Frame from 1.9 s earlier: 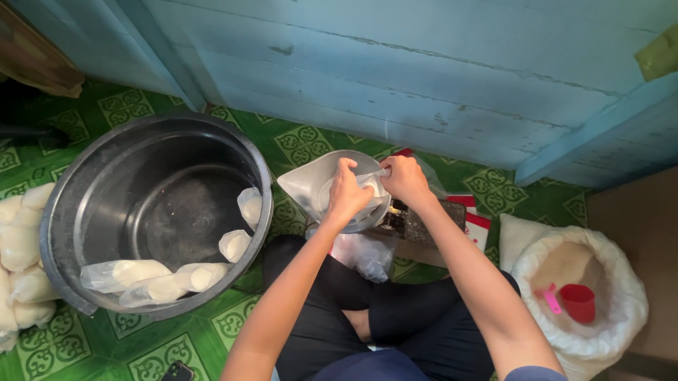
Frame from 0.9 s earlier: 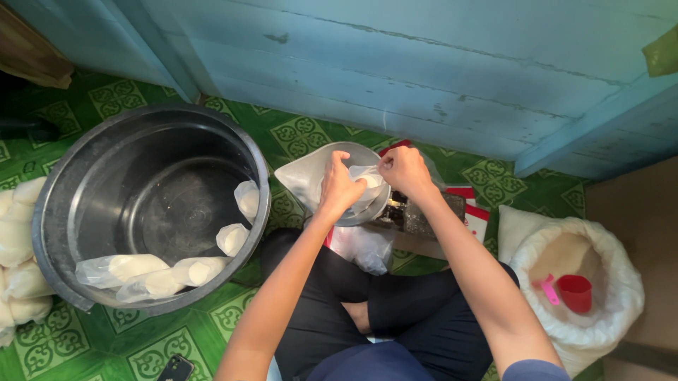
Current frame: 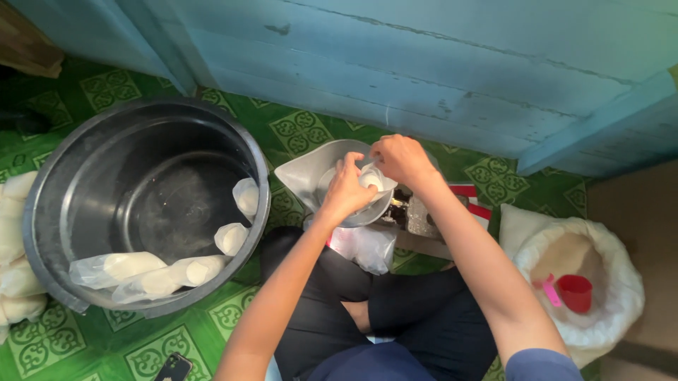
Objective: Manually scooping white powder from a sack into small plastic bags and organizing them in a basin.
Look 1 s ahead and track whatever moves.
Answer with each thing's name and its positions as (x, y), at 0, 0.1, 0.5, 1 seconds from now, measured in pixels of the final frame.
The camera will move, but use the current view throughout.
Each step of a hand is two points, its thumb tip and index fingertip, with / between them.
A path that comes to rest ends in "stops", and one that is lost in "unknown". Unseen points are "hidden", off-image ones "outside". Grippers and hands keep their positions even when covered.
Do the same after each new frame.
left hand: (371, 188)/(360, 158) (370, 187)/(359, 156) (350, 180)/(350, 172) (348, 186)/(350, 169)
right hand: (380, 163)/(377, 158) (383, 164)/(380, 156) (382, 175)/(382, 153) (403, 164)/(402, 148)

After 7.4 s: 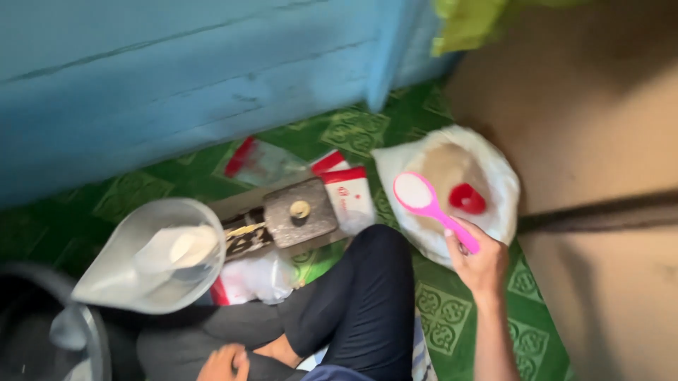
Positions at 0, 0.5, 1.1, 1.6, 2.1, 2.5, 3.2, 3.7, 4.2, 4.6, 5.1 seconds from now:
pink plastic spoon: (433, 211) (298, 243) (208, 265) (194, 272) (185, 276) (188, 275) (179, 275) (171, 273) (155, 278) (154, 274) (186, 270)
left hand: (243, 357)/(242, 348) (248, 322)/(244, 322) (253, 307)/(249, 312) (249, 307)/(247, 313) (249, 307)/(248, 313) (249, 307)/(247, 313) (248, 308)/(247, 313) (256, 306)/(253, 311) (254, 308)/(253, 311) stops
right hand: (450, 235)/(452, 219) (328, 260)/(324, 239) (230, 281)/(226, 262) (214, 288)/(209, 267) (202, 289)/(201, 268) (203, 287)/(205, 265) (190, 284)/(199, 268) (178, 280)/(198, 265) (158, 281)/(186, 268) (157, 277)/(183, 263) (198, 275)/(214, 258)

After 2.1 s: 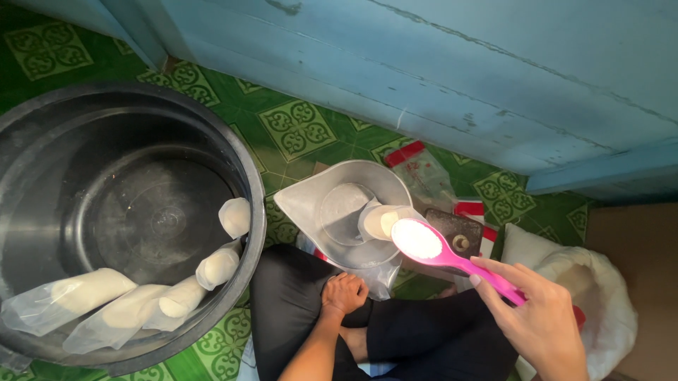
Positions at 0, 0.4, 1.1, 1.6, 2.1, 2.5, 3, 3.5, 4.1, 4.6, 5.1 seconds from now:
pink plastic spoon: (452, 259) (452, 258) (448, 255) (449, 251) (444, 250) (444, 246) (462, 256) (512, 287) (626, 321) (591, 324) (583, 320)
left hand: (361, 283)/(356, 287) (362, 283)/(357, 287) (362, 283)/(357, 286) (363, 284)/(358, 286) (362, 285)/(356, 286) (362, 283)/(357, 284) (362, 282)/(357, 285) (358, 279)/(353, 283) (355, 270)/(348, 270) (347, 284)/(335, 293) (306, 321)/(297, 314)
right hand: (480, 284)/(479, 263) (479, 283)/(478, 261) (476, 275)/(474, 260) (477, 268)/(481, 259) (473, 263)/(484, 259) (476, 258)/(482, 253) (499, 274)/(504, 262) (542, 326)/(549, 307) (628, 357)/(622, 359) (588, 345)/(584, 353) (578, 337)/(578, 332)

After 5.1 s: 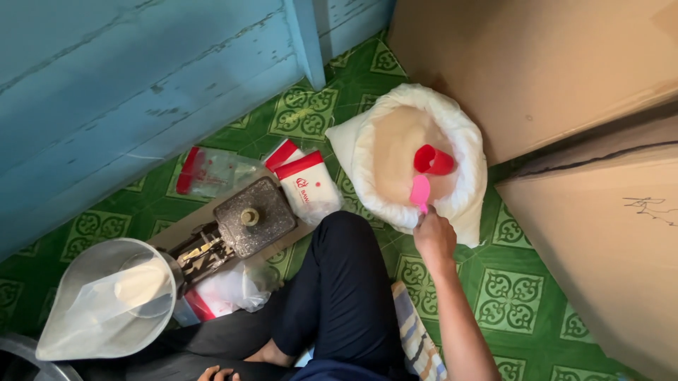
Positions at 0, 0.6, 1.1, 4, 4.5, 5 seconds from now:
pink plastic spoon: (422, 198) (426, 186) (416, 188) (415, 182) (428, 198) (311, 265)
right hand: (423, 217)/(427, 209) (428, 209)/(434, 191) (421, 207)/(423, 191) (422, 207)/(418, 212) (446, 229)/(448, 225) (345, 295)/(345, 271)

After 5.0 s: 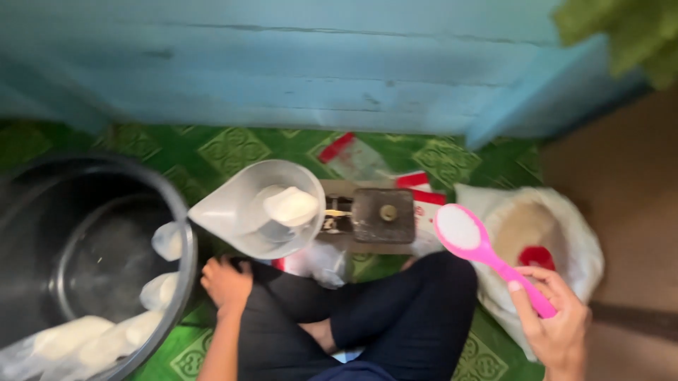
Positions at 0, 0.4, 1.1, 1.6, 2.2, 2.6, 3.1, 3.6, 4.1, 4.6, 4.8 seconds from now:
pink plastic spoon: (487, 255) (385, 248) (334, 235) (326, 234) (326, 235) (326, 234) (321, 230) (310, 221) (301, 221) (323, 227) (341, 230)
right hand: (515, 291)/(522, 273) (407, 279)/(413, 255) (357, 252)/(355, 233) (346, 246)/(346, 231) (346, 245)/(350, 230) (345, 242)/(354, 230) (341, 238)/(346, 226) (328, 221)/(335, 215) (316, 213)/(332, 215) (344, 230)/(355, 223) (367, 246)/(363, 228)

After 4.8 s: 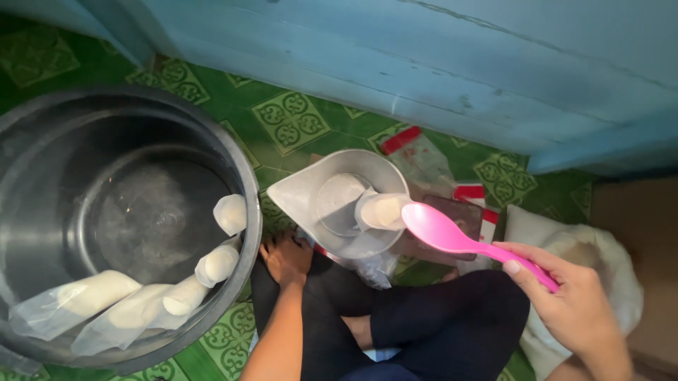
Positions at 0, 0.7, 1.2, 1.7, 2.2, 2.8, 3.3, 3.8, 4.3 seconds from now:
pink plastic spoon: (474, 246) (529, 273) (539, 302) (605, 313) (613, 310) (598, 284) (611, 295) (613, 298) (621, 300)
left hand: (299, 239)/(293, 234) (308, 239)/(305, 235) (413, 283)/(403, 255) (409, 288)/(400, 258) (401, 288)/(387, 264) (405, 360)/(388, 327) (417, 360)/(395, 323) (418, 357)/(395, 319) (413, 352)/(393, 315)
right hand: (513, 272)/(503, 249) (538, 313)/(540, 296) (542, 340)/(547, 322) (602, 352)/(604, 332) (600, 339)/(610, 322) (590, 308)/(595, 294) (604, 329)/(608, 315) (606, 323)/(613, 310) (617, 327)/(622, 312)

